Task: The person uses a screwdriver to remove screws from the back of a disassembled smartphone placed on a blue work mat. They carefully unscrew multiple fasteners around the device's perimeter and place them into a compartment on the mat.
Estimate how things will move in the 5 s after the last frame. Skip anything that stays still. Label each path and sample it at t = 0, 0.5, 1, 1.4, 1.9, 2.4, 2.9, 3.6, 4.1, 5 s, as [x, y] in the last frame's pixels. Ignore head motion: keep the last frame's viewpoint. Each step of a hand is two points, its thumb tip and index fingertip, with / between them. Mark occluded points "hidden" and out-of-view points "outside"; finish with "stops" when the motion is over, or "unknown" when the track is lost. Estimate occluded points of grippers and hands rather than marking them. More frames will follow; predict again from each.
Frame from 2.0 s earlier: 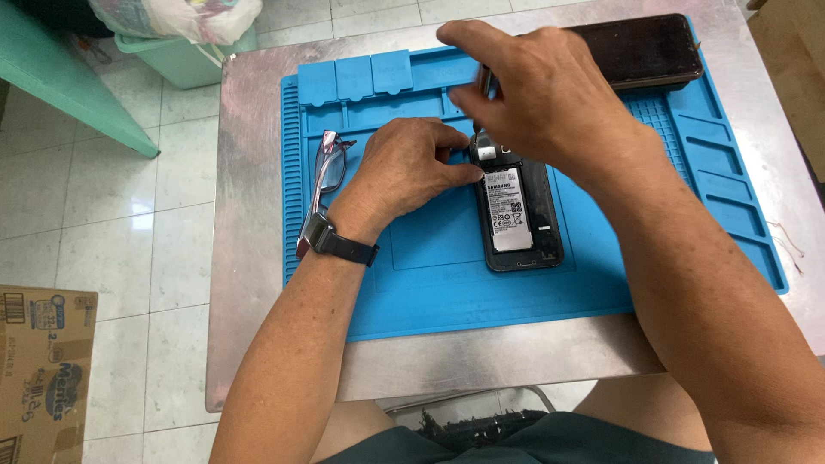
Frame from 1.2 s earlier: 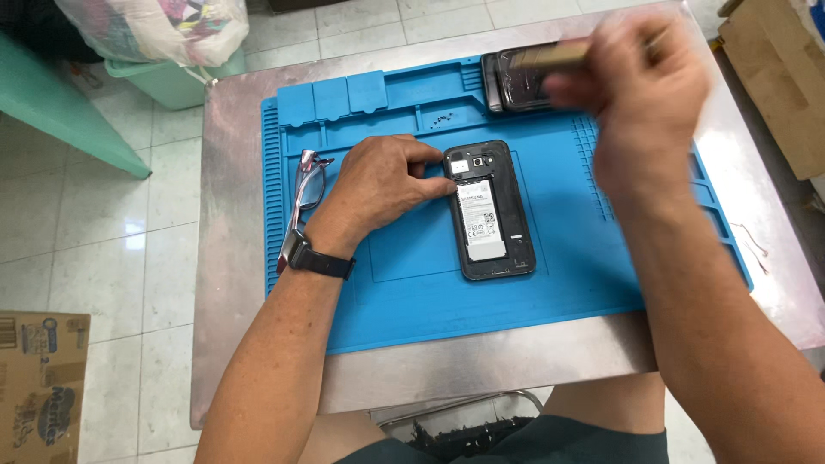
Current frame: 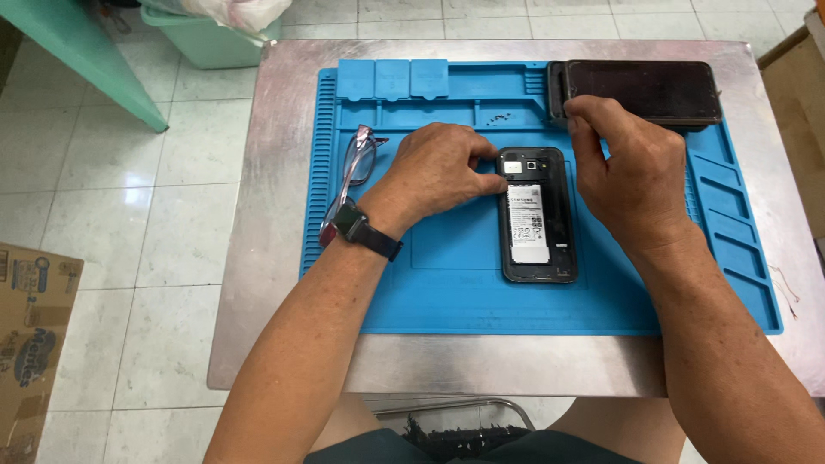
gold precision screwdriver: hidden hidden [664, 127] [639, 151] [632, 152] [629, 153] [628, 153] [629, 155] [638, 153] [680, 147]
left hand: [507, 183]/[496, 171] [504, 182]/[495, 173] [501, 184]/[503, 165] [503, 184]/[504, 162] [504, 184]/[507, 163] [505, 184]/[507, 162] [503, 184]/[504, 165] [504, 185]/[504, 164] [551, 188]/[564, 130] [550, 183]/[564, 157]
right hand: [578, 113]/[572, 106] [573, 115]/[563, 105] [700, 107]/[702, 91] [665, 135]/[663, 129] [660, 134]/[655, 129] [655, 130]/[651, 127] [655, 132]/[649, 128] [655, 135]/[654, 122] [662, 136]/[657, 114] [720, 127]/[709, 107]

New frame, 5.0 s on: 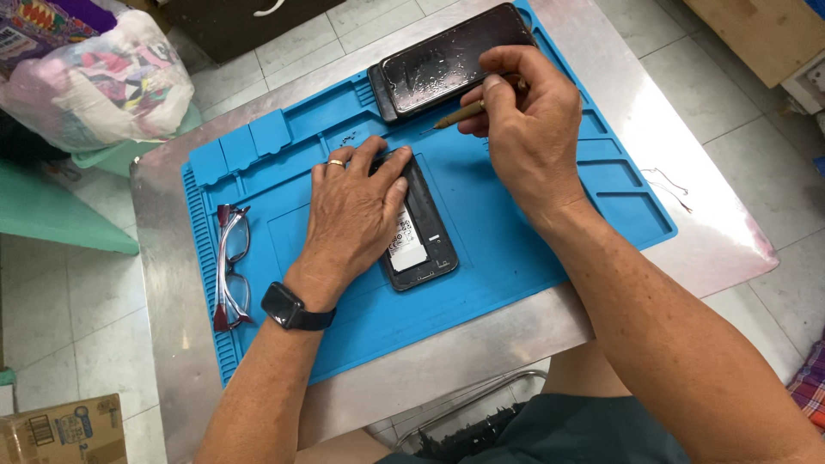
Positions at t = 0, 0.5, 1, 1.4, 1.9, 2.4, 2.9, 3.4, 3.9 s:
gold precision screwdriver: [474, 108] [466, 111] [429, 106] [387, 113] [384, 124] [384, 126] [385, 126] [391, 115] [409, 105]
left hand: [400, 183]/[407, 152] [391, 178]/[398, 147] [395, 178]/[374, 141] [404, 186]/[388, 155] [401, 185]/[395, 149] [397, 183]/[396, 151] [401, 185]/[392, 155] [401, 185]/[393, 148] [396, 183]/[400, 152]
right hand: [494, 77]/[478, 62] [483, 79]/[469, 61] [432, 81]/[422, 41] [372, 81]/[352, 74] [367, 83]/[354, 77] [367, 85]/[348, 78] [369, 89]/[346, 76] [387, 107]/[348, 78] [404, 73]/[381, 49]

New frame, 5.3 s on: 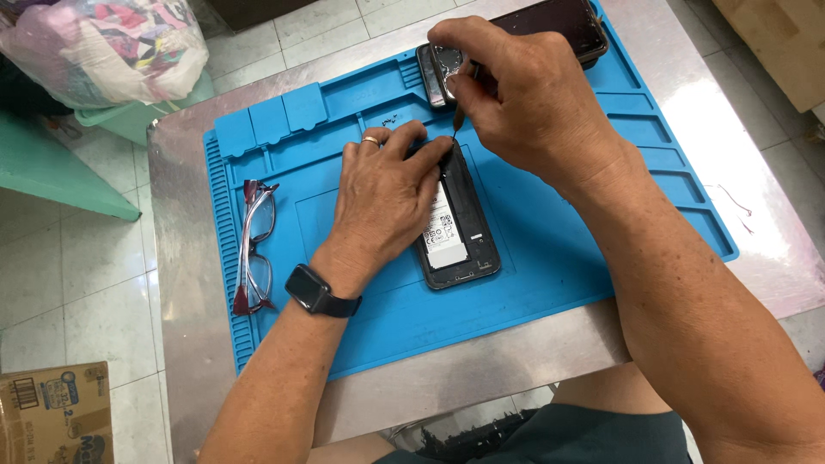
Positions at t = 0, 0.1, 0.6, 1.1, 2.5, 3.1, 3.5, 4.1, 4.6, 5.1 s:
left hand: [435, 163]/[450, 143] [434, 165]/[449, 142] [432, 167]/[448, 144] [441, 164]/[450, 146] [426, 166]/[444, 143] [426, 165]/[443, 142] [406, 147]/[410, 124] [385, 139]/[392, 118] [390, 147]/[397, 124] [382, 148]/[399, 127]
right hand: [464, 69]/[437, 34] [465, 71]/[438, 33] [463, 72]/[436, 39] [465, 72]/[434, 42] [472, 71]/[440, 45] [458, 79]/[435, 58] [436, 95]/[430, 41] [435, 85]/[425, 38] [433, 84]/[429, 22] [444, 82]/[440, 26]

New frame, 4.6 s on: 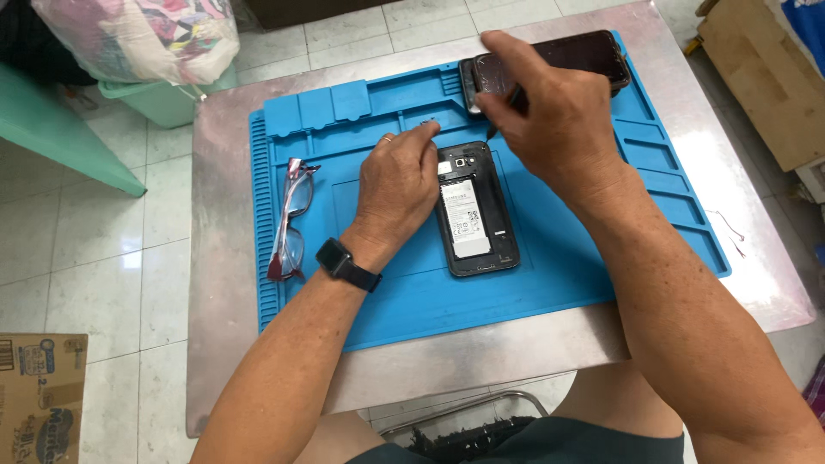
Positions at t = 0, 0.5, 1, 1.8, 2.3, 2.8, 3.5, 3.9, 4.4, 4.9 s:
gold precision screwdriver: [507, 103] [511, 102] [523, 79] [729, 41] [755, 29] [569, 102] [479, 42] [467, 76] [458, 82] [458, 89]
left hand: [429, 144]/[437, 126] [421, 145]/[438, 129] [413, 153]/[438, 135] [413, 154]/[433, 141] [411, 153]/[435, 142] [406, 159]/[436, 149] [429, 179]/[439, 169] [436, 179]/[435, 160] [434, 179]/[437, 168] [432, 178]/[439, 169]
right hand: [481, 92]/[490, 37] [491, 91]/[498, 42] [501, 77]/[507, 23] [730, 33]/[723, 35] [747, 0]/[758, 10] [581, 79]/[588, 41] [466, 32]/outside [454, 78]/[456, 29] [450, 84]/[449, 39] [454, 85]/[453, 38]

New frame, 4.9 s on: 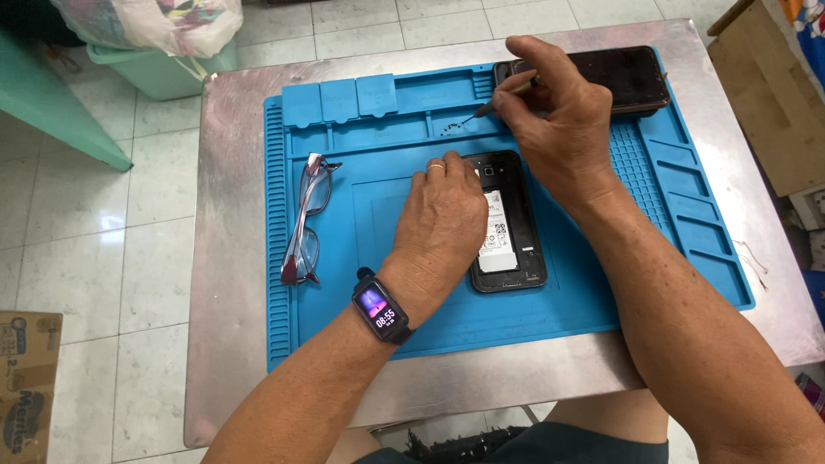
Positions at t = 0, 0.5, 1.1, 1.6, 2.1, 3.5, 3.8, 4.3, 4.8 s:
gold precision screwdriver: [504, 98] [518, 91] [619, 177] [610, 182] [601, 183] [587, 182] [582, 183] [580, 186] [569, 189]
left hand: [459, 186]/[465, 176] [453, 186]/[465, 180] [446, 170]/[463, 176] [478, 177]/[475, 156] [478, 178]/[473, 153] [477, 174]/[473, 162] stops
right hand: [498, 92]/[508, 44] [513, 81]/[528, 36] [629, 166]/[648, 137] [618, 167]/[632, 138] [608, 166]/[616, 143] [586, 169]/[604, 134] [582, 168]/[596, 135] [575, 173]/[590, 140] [560, 179]/[570, 148]

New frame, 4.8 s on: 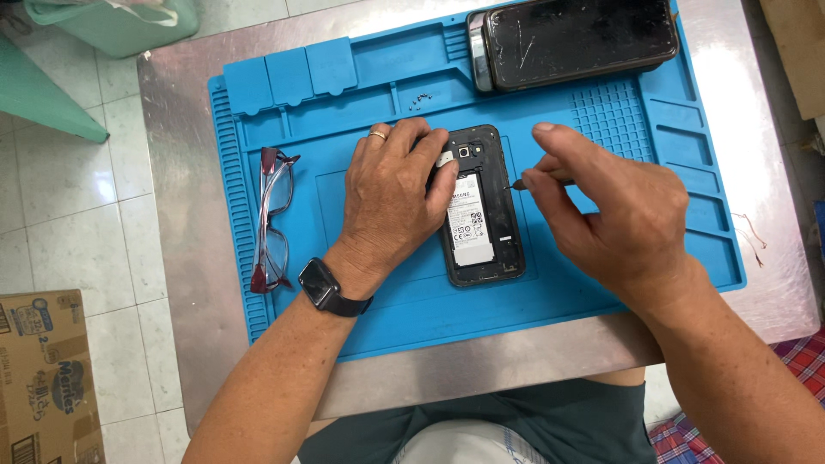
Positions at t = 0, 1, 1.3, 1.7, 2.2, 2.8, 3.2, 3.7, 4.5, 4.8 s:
gold precision screwdriver: [544, 179] [543, 148] [544, 148] [550, 147] [546, 147] [562, 137] [549, 4] [481, 70] [474, 75] [575, 109]
left hand: [448, 159]/[441, 142] [448, 158]/[439, 141] [448, 160]/[439, 139] [448, 159]/[441, 136] [448, 160]/[443, 149] [420, 152]/[435, 142] [407, 161]/[425, 147] [398, 156]/[418, 149] [397, 157]/[415, 152] [399, 162]/[419, 152]
right hand: [536, 165]/[545, 133] [502, 156]/[518, 90] [515, 151]/[521, 89] [516, 152]/[529, 80] [517, 144]/[527, 74] [555, 113]/[562, 49] outside [495, 43]/[489, 10] [490, 49]/[480, 16] [604, 86]/[611, 53]

